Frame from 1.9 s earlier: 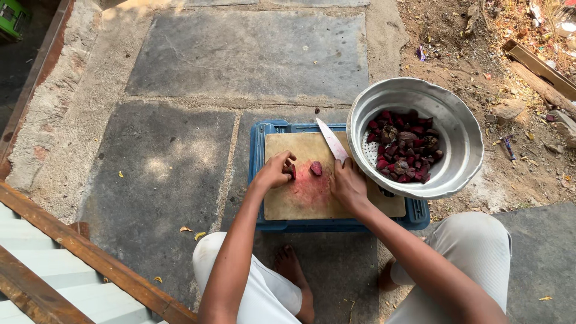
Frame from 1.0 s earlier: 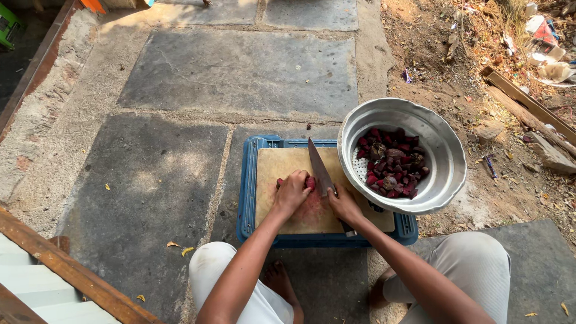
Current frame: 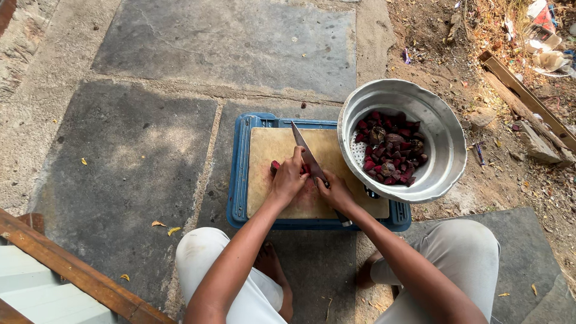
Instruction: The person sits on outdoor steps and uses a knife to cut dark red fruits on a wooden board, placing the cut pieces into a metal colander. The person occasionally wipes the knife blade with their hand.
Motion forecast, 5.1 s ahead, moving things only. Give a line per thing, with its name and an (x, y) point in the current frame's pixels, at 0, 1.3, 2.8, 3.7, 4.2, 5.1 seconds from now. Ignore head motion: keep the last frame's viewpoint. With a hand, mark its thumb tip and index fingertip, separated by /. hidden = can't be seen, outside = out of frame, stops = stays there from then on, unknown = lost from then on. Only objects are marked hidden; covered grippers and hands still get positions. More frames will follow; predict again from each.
kitchen knife with black handle: (317, 171) (319, 172) (316, 170) (326, 171) (332, 175) (333, 172)
left hand: (308, 173)/(303, 149) (303, 163)/(300, 146) (304, 164)/(303, 153) (295, 164)/(303, 152) stops
right hand: (318, 181)/(317, 177) (318, 179)/(314, 176) (314, 178)/(313, 180) (328, 170)/(324, 180) (334, 182)/(338, 192) (338, 172)/(334, 187)

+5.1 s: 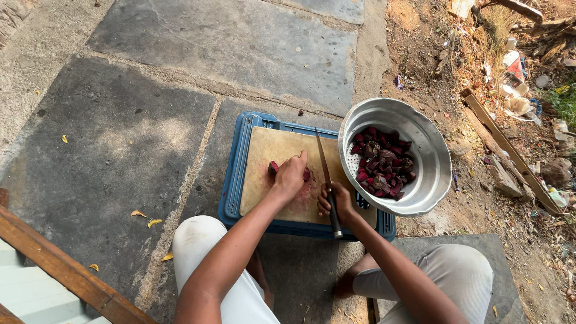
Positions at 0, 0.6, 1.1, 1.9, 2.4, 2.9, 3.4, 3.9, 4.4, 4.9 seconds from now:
left hand: (294, 169)/(301, 161) (296, 187)/(316, 154) (296, 185)/(315, 157) (296, 186)/(319, 165) (303, 181)/(319, 177) (301, 183)/(298, 169) (306, 183)/(303, 172) (308, 182)/(305, 178) stops
right hand: (332, 182)/(327, 196) (330, 182)/(325, 194) (328, 182)/(324, 193) (329, 179)/(324, 190) (329, 178)/(324, 190) (321, 182)/(323, 176) (313, 183)/(314, 184) (313, 186)/(313, 182) (314, 184)/(315, 185) (318, 180)/(317, 180)

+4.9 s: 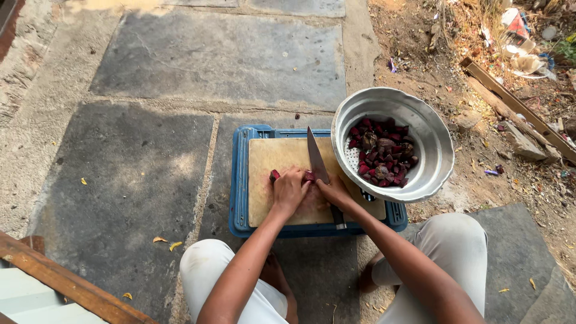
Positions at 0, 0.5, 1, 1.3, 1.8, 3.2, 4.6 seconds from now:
right hand: (317, 179)/(317, 179) (320, 176)/(321, 183) (322, 172)/(323, 179) (321, 179)/(321, 182) (321, 178)/(323, 187) (322, 178)/(323, 184) (322, 178)/(324, 189)

